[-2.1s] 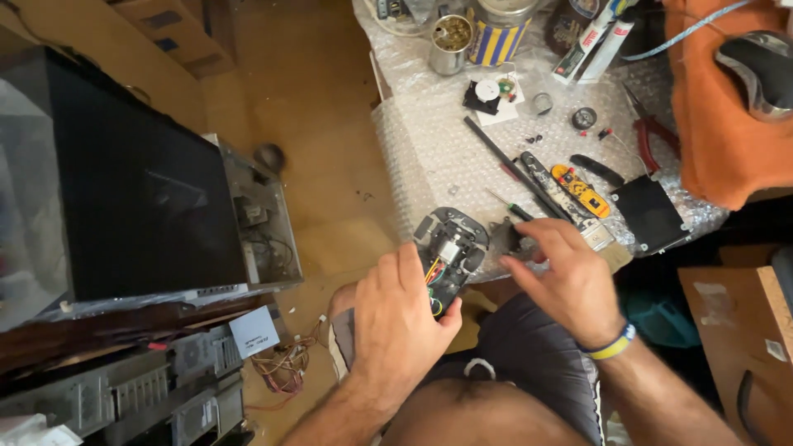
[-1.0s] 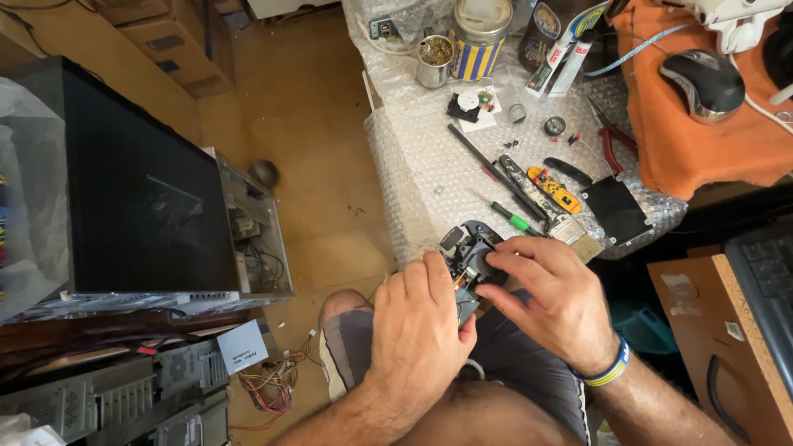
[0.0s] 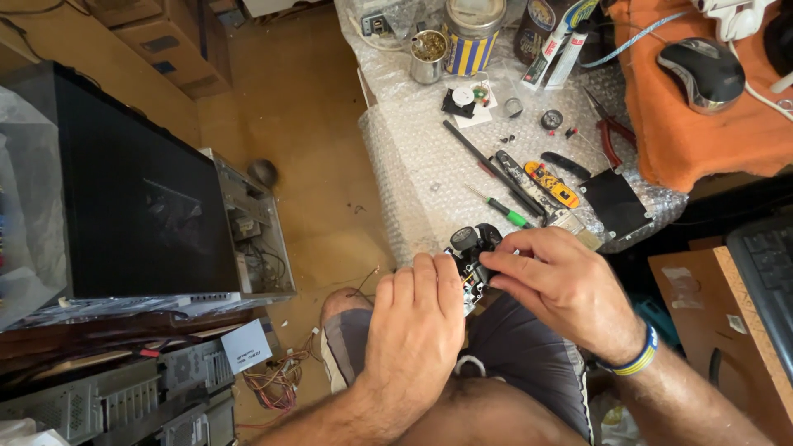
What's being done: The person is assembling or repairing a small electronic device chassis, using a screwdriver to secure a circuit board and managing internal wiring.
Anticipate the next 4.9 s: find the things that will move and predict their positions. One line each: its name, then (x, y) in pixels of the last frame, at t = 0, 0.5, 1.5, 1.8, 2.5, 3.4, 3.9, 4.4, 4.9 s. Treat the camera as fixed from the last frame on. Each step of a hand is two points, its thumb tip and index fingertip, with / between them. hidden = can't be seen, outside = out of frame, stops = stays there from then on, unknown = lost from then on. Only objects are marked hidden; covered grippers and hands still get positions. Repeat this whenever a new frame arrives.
black toy car chassis: (467, 269) (473, 271) (469, 286) (469, 289) (476, 294) (489, 295) (500, 292) (491, 298) (484, 301)
small dark plastic cover: (484, 269) (491, 269) (491, 277) (493, 281) (502, 288) (514, 291) (523, 288) stops
left hand: (443, 284)/(441, 254) (459, 284)/(446, 253) (453, 333)/(445, 256) (453, 335)/(445, 258) (458, 343)/(454, 261) (457, 305)/(462, 267) (467, 309)/(470, 268) (468, 331)/(466, 263) (464, 350)/(460, 267)
right hand: (493, 279)/(484, 257) (502, 284)/(492, 251) (514, 289)/(494, 251) (520, 293)/(496, 253) (518, 304)/(502, 271) (523, 314)/(523, 268) (531, 309)/(536, 267) (541, 315)/(525, 269) (541, 316)/(525, 277)

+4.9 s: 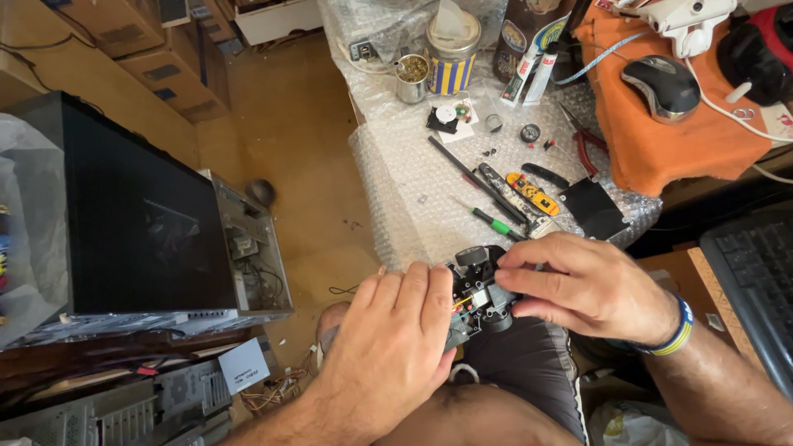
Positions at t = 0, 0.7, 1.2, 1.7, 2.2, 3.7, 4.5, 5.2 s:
black toy car chassis: (465, 301) (463, 303) (463, 301) (467, 297) (468, 297) (508, 301) (462, 293) (453, 322)
small dark plastic cover: (499, 291) (490, 288) (489, 285) (495, 281) (497, 280) (522, 297) (480, 278) (469, 284)
left hand: (449, 350)/(440, 268) (447, 350)/(440, 267) (448, 348)/(438, 268) (449, 345)/(445, 263) (448, 345)/(446, 259) (481, 337)/(481, 290) (447, 339)/(442, 269) (448, 274)/(458, 258)
right hand: (518, 313)/(501, 276) (516, 306)/(492, 292) (516, 309)/(493, 289) (530, 301)/(499, 288) (528, 298)/(502, 285) (520, 316)/(516, 266) (478, 285)/(474, 268) (469, 295)/(463, 277)

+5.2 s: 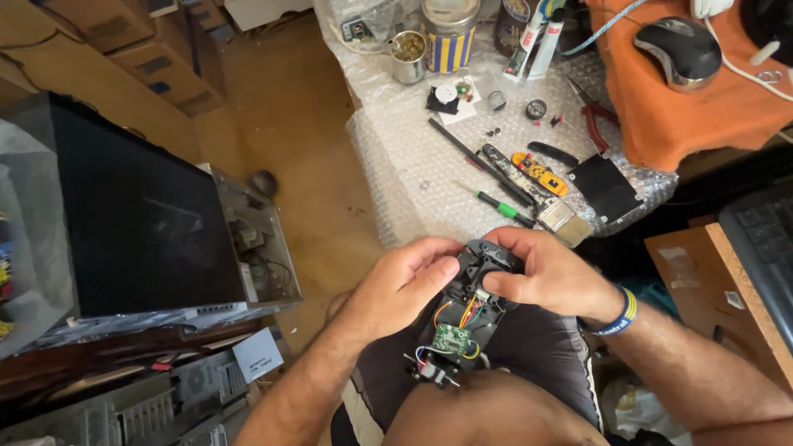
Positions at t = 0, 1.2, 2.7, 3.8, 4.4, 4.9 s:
black toy car chassis: (463, 311) (483, 380) (442, 329) (404, 301) (388, 291) (394, 272)
small dark plastic cover: (480, 271) (489, 340) (435, 291) (392, 265) (376, 257) (383, 239)
green and black screwdriver: (498, 206) (498, 206) (498, 206) (498, 206) (500, 196) (491, 169)
left hand: (457, 262)/(466, 245) (487, 352)/(476, 336) (440, 300)/(435, 279) (394, 274)/(389, 264) (380, 264)/(374, 252) (387, 246)/(381, 234)
right hand: (479, 283)/(472, 265) (511, 353)/(492, 313) (483, 336)/(458, 296) (496, 246)/(498, 225) (509, 209)/(519, 201) (506, 178)/(503, 163)

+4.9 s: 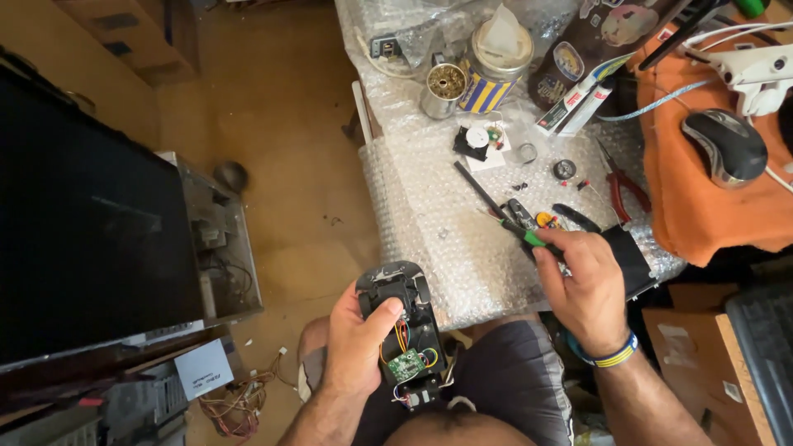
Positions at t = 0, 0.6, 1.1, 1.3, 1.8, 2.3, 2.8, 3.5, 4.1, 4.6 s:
black toy car chassis: (404, 333) (417, 315) (418, 319) (418, 319) (447, 355) (472, 346) (479, 335) (485, 345) (489, 354) (493, 357)
small dark plastic cover: (394, 294) (406, 276) (408, 279) (408, 279) (447, 325) (475, 329) (481, 321) (485, 341) (489, 352) (493, 356)
green and black screwdriver: (525, 235) (514, 222) (512, 221) (515, 224) (557, 292) (564, 305) (564, 304) (589, 303) (586, 310) (588, 313)
left hand: (399, 303)/(392, 286) (411, 284)/(401, 270) (412, 288)/(406, 273) (413, 288)/(405, 272) (447, 339)/(461, 295) (478, 341)/(493, 306) (484, 330)/(495, 295) (482, 350)/(506, 317) (486, 360)/(511, 328) (490, 365)/(514, 332)
right hand: (542, 249)/(542, 233) (526, 231)/(529, 225) (523, 231)/(526, 222) (528, 235)/(530, 226) (582, 300)/(576, 288) (591, 316)/(586, 303) (588, 319)/(583, 302) (620, 308)/(613, 296) (616, 313)/(606, 303) (621, 316)/(605, 309)

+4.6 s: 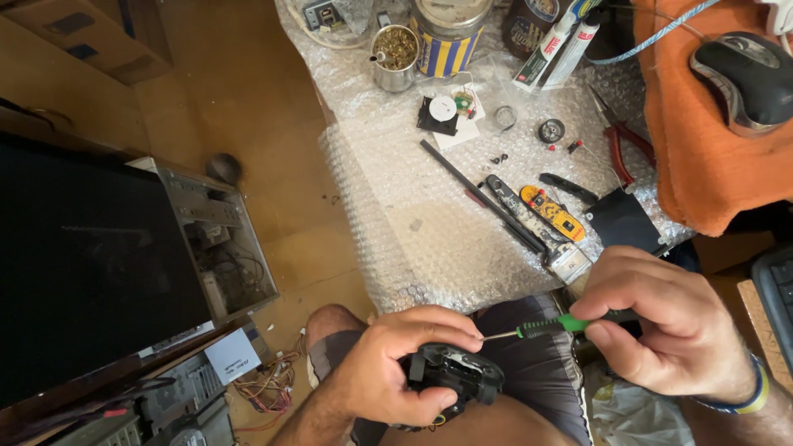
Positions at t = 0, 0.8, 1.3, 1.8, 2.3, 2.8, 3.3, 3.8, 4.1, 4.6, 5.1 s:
black toy car chassis: (454, 379) (452, 385) (453, 385) (453, 383) (454, 372) (428, 345) (420, 316) (418, 366) (405, 374) (405, 381) (412, 367)
small dark plastic cover: (454, 378) (452, 383) (453, 383) (453, 382) (455, 374) (432, 328) (410, 267) (411, 321) (407, 339) (407, 344) (415, 330)
green and black screwdriver: (558, 325) (567, 330) (567, 330) (566, 332) (563, 306) (568, 267) (610, 299) (578, 425) (542, 424) (530, 420) (530, 410)
left hand: (451, 387)/(476, 350) (452, 394)/(476, 353) (453, 395)/(477, 354) (451, 395)/(480, 355) (452, 382)/(485, 346) (427, 341)/(459, 298) (416, 279)/(405, 251) (418, 347)/(386, 298) (412, 363)/(374, 321) (413, 368)/(376, 328) (418, 354)/(385, 314)
right hand: (593, 329)/(580, 317) (604, 336)/(590, 318) (605, 337)/(591, 318) (609, 338)/(586, 332) (591, 302)/(581, 297) (595, 264)/(587, 254) (657, 325)/(646, 293) outside/(618, 439) outside/(588, 442) (550, 443)/(572, 441) (544, 428)/(567, 427)

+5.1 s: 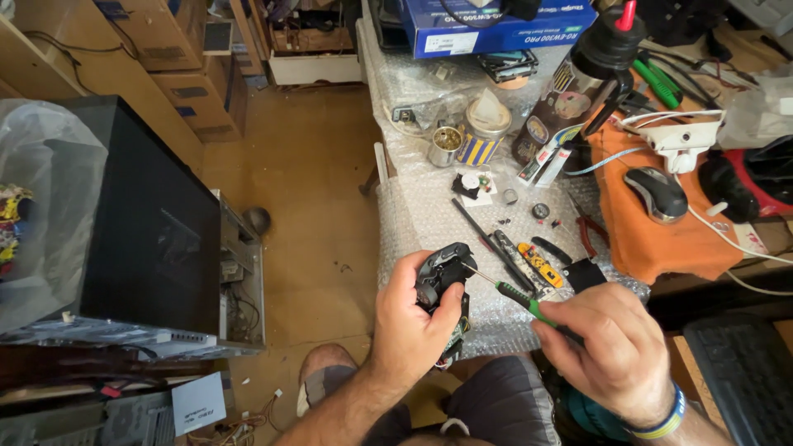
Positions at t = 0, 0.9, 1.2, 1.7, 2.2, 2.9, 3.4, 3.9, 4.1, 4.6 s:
black toy car chassis: (447, 299) (452, 279) (452, 280) (452, 283) (451, 286) (451, 288) (451, 291) stops
small dark plastic cover: (454, 271) (461, 256) (461, 257) (461, 260) (459, 264) (459, 266) (460, 268) stops
green and black screwdriver: (528, 304) (538, 286) (537, 287) (536, 289) (537, 291) (533, 293) stops
left hand: (453, 288)/(435, 259) (461, 273)/(443, 241) (460, 274)/(442, 243) (462, 278)/(445, 244) (461, 281)/(448, 244) (460, 282)/(447, 245) (461, 284)/(450, 249) stops
right hand: (535, 320)/(550, 306) (538, 299)/(563, 291) (543, 300)/(561, 291) (538, 304)/(564, 299) (540, 304)/(565, 294) (534, 309)/(563, 303) (534, 308)/(560, 297) (530, 316)/(561, 279) (529, 312)/(558, 310) (529, 310)/(557, 301)

